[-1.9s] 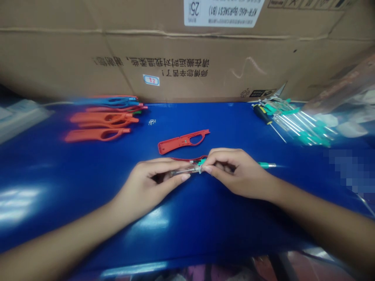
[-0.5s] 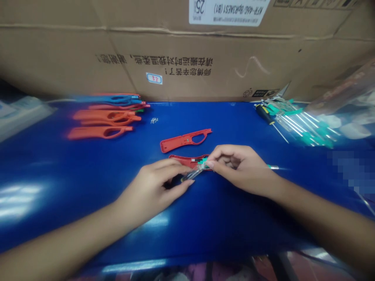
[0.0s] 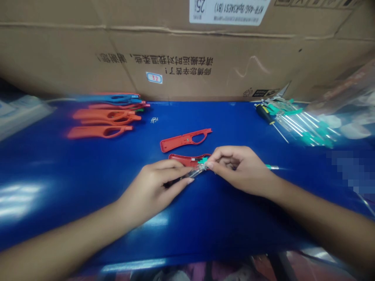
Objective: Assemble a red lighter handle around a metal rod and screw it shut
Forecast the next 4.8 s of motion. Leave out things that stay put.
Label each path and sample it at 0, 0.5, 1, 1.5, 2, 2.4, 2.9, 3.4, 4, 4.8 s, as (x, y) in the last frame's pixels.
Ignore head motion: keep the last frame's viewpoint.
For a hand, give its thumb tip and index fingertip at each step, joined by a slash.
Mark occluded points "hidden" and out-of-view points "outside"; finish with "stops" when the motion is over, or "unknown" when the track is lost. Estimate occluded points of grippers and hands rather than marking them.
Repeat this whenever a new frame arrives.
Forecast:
clear lighter gas tank: (195, 172) (191, 171) (192, 168) (193, 167) (194, 165) (187, 163) (187, 166) (183, 168) (182, 169) hidden
metal rod with green collar: (271, 167) (270, 167) (272, 167) (273, 167) (271, 168) (275, 167) (268, 165) (266, 159) stops
left hand: (191, 182)/(199, 172) (188, 178)/(197, 168) (186, 178)/(194, 168) (186, 176)/(198, 164) (184, 174)/(199, 164) (180, 167)/(190, 160) (179, 169)/(188, 163) (178, 170)/(188, 166) (177, 172)/(185, 169) (180, 175)/(201, 169)
right hand: (206, 164)/(209, 169) (207, 163)/(210, 168) (206, 162)/(207, 167) (207, 163)/(210, 168) (207, 163)/(206, 169) (215, 160)/(207, 156) (211, 170)/(195, 161) (207, 188)/(190, 166) (211, 180)/(192, 165) (213, 166)/(205, 166)

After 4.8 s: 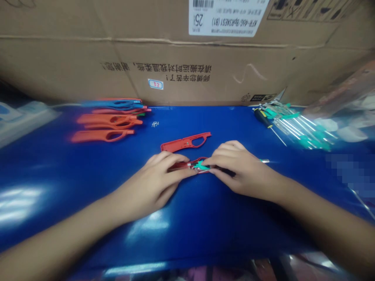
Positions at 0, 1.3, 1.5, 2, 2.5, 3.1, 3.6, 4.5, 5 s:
red lighter handle body: (191, 165) (191, 172) (191, 172) (191, 172) (191, 174) (190, 174) (191, 175) (193, 167) (189, 167)
red handle cover half: (185, 143) (186, 146) (184, 145) (192, 160) (190, 168) (189, 169) (190, 169) (193, 170) (194, 176)
metal rod with green collar: (264, 161) (264, 161) (264, 161) (264, 161) (261, 161) (259, 161) (259, 162) (258, 151) (253, 153)
left hand: (180, 178)/(200, 172) (169, 154)/(172, 149) (169, 155)/(174, 148) (177, 154)/(181, 157) (182, 181)/(186, 166) (182, 178)/(186, 164) (181, 178)/(185, 165) (183, 179)/(186, 174) (180, 160)/(187, 168)
right hand: (212, 169)/(204, 169) (215, 157)/(205, 146) (212, 162)/(202, 145) (210, 167)/(201, 148) (204, 176)/(200, 160) (203, 175)/(198, 161) (204, 176)/(198, 160) (209, 168)/(208, 166) (204, 179)/(196, 158)

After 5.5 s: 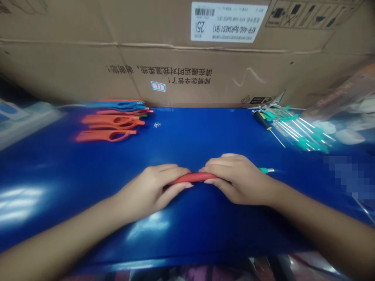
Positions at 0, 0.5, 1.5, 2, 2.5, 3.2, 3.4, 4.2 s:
red lighter handle body: (196, 177) (189, 166) (167, 148) (167, 144) (184, 168) (187, 170) (188, 165) (196, 161)
red handle cover half: (196, 180) (189, 170) (167, 148) (168, 146) (184, 171) (187, 171) (189, 170) (196, 164)
metal rod with green collar: (265, 170) (246, 162) (214, 147) (216, 139) (216, 165) (216, 164) (221, 158) (270, 147)
left hand: (188, 187)/(195, 178) (174, 174)/(181, 167) (152, 153)/(163, 140) (156, 153)/(163, 139) (182, 178)/(183, 175) (180, 178)/(184, 169) (182, 174)/(186, 159) (182, 168)/(181, 167)
right hand: (206, 181)/(201, 180) (212, 172)/(213, 172) (225, 152)/(219, 152) (227, 144)/(227, 139) (211, 168)/(210, 167) (210, 169)/(211, 168) (216, 162)/(216, 158) (221, 160)/(220, 159)

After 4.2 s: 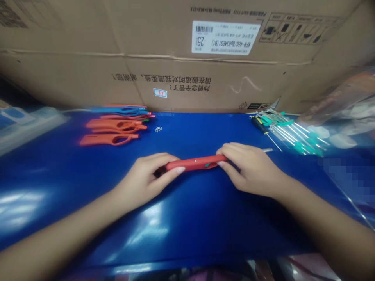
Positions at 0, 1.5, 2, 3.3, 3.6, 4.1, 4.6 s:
red lighter handle body: (196, 164) (203, 172) (203, 175) stops
metal rod with green collar: (265, 151) (249, 162) (256, 158) stops
black and yellow screwdriver: (264, 131) (229, 111) (159, 124) (188, 124) (167, 125) (154, 124) (167, 126)
left hand: (183, 170)/(182, 170) (186, 185)/(190, 167) (185, 192)/(189, 174) (185, 188)/(190, 172) (185, 189)/(190, 172) (187, 192)/(190, 172) (150, 133)/(149, 129)
right hand: (221, 163)/(219, 162) (225, 116)/(227, 111) (171, 128)/(174, 124) (198, 124)/(198, 121) (179, 128)/(181, 124) (173, 125)/(177, 123) (183, 124)/(187, 122)

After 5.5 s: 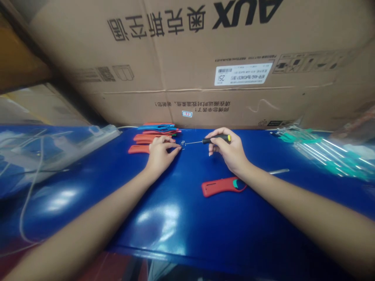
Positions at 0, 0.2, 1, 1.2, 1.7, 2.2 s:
black and yellow screwdriver: (209, 140) (211, 138) (233, 160) (237, 157) (232, 161) (233, 164)
tiny silver screw: (180, 147) (182, 145) (201, 170) (205, 176) (203, 180) (204, 181)
left hand: (179, 147)/(180, 147) (181, 146)/(181, 141) (202, 173)/(205, 171) (204, 177)/(204, 176) (205, 182)/(204, 182) (204, 183)/(203, 184)
right hand: (210, 139)/(213, 138) (214, 134)/(218, 133) (240, 151)/(244, 151) (243, 146)/(246, 144) (238, 150)/(242, 148) (238, 158)/(243, 149)

